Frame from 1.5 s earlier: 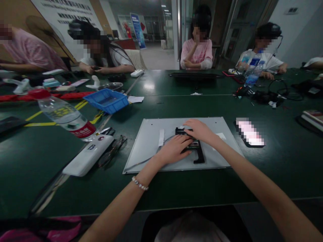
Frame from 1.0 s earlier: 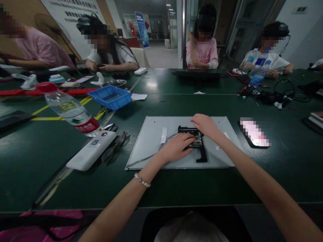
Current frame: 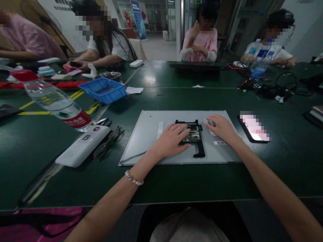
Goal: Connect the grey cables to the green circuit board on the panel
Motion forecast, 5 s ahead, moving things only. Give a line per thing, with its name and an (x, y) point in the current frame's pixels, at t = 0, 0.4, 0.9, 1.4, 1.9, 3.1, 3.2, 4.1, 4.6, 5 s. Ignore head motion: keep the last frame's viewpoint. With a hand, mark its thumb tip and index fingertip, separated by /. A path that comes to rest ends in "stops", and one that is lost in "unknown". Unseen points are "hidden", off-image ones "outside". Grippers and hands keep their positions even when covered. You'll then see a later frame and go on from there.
small white tape piece: (205, 122) (205, 120) (186, 119) (184, 122) (182, 120) stops
small white tape piece: hidden hidden hidden hidden (211, 125) (202, 136) stops
left hand: (189, 145)/(191, 131) (187, 143)/(188, 132) (187, 143)/(188, 131) (187, 143)/(188, 133) (187, 143)/(188, 131) (187, 143)/(189, 131) (187, 143)/(189, 131) (187, 141)/(189, 130) (159, 125)/(160, 120) (161, 121)/(161, 124)
right hand: (208, 124)/(205, 120) (208, 122)/(205, 122) (188, 119)/(185, 120) (185, 124)/(181, 123) (212, 125)/(208, 123) (203, 137)/(203, 136) (203, 137)/(202, 136) (206, 130)/(202, 130) stops

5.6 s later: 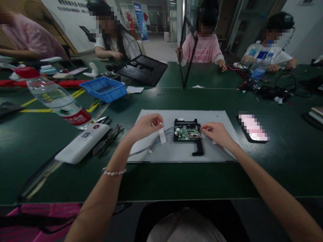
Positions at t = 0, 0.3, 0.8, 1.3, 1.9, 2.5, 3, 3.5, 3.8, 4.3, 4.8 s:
left hand: (162, 127)/(163, 125) (164, 137)/(164, 134) (163, 141)/(164, 130) (165, 141)/(164, 129) (166, 140)/(165, 129) (166, 138)/(165, 129) stops

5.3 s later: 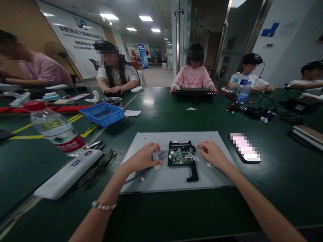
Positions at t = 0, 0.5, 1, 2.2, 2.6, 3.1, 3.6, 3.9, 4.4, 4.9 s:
long white tape strip: (156, 161) (156, 161) (156, 161) (157, 159) (157, 158) (151, 156) hidden hidden hidden hidden
small white tape piece: (176, 142) (176, 142) (176, 142) (176, 142) (176, 142) (176, 142) (177, 144) (178, 143) (185, 136) (177, 141)
small white tape piece: (196, 158) (196, 158) (196, 158) (199, 161) (207, 153) (208, 145) hidden hidden hidden hidden
left hand: (161, 162)/(160, 153) (161, 162)/(160, 153) (161, 162)/(160, 153) (162, 160)/(161, 152) (155, 151)/(159, 149) (151, 147)/(155, 146) (158, 148)/(161, 142) (158, 150)/(161, 145) (161, 149)/(164, 144) (174, 160)/(177, 145)
right hand: (202, 150)/(197, 148) (203, 148)/(198, 146) (205, 147)/(200, 147) (202, 162)/(199, 161) (211, 153)/(209, 153) (208, 145)/(204, 142) (178, 145)/(175, 143) (180, 142)/(179, 144) (187, 138)/(184, 138) (182, 141)/(178, 140)

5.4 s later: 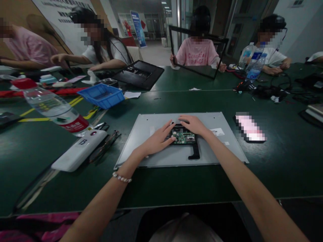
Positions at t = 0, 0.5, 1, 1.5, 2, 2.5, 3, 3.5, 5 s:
small white tape piece: (177, 121) (177, 121) (177, 122) (180, 122) (180, 122) (180, 122) (180, 122) (180, 121) (186, 117)
grey cables: (146, 150) (146, 150) (146, 150) (150, 149) (152, 149) (152, 149) (148, 151) stops
left hand: (174, 138)/(176, 124) (170, 136)/(173, 124) (172, 138)/(176, 128) (165, 134)/(171, 132) (165, 134)/(169, 133) (166, 134)/(170, 133) (176, 123)/(177, 115) (178, 135)/(181, 120) (172, 149)/(179, 124)
right hand: (181, 122)/(177, 120) (182, 122)/(178, 121) (183, 123)/(178, 121) (183, 120)/(180, 123) (184, 121)/(181, 123) (184, 121)/(181, 123) (183, 121)/(181, 123) (183, 121)/(182, 125) (187, 119)/(186, 115)

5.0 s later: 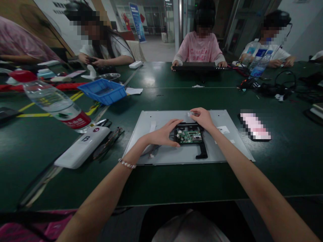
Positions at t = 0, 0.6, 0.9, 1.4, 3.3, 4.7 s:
small white tape piece: (190, 114) (189, 114) (189, 115) (188, 115) (182, 121) (182, 121)

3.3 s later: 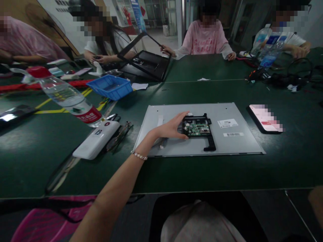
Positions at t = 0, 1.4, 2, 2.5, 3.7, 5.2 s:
small white tape piece: hidden hidden (219, 122) (225, 122) (212, 129) (212, 128)
left hand: (185, 138)/(191, 111) (184, 139)/(189, 112) (184, 137)/(189, 112) (184, 137)/(190, 113) (184, 137)/(190, 116) (162, 118)/(162, 116)

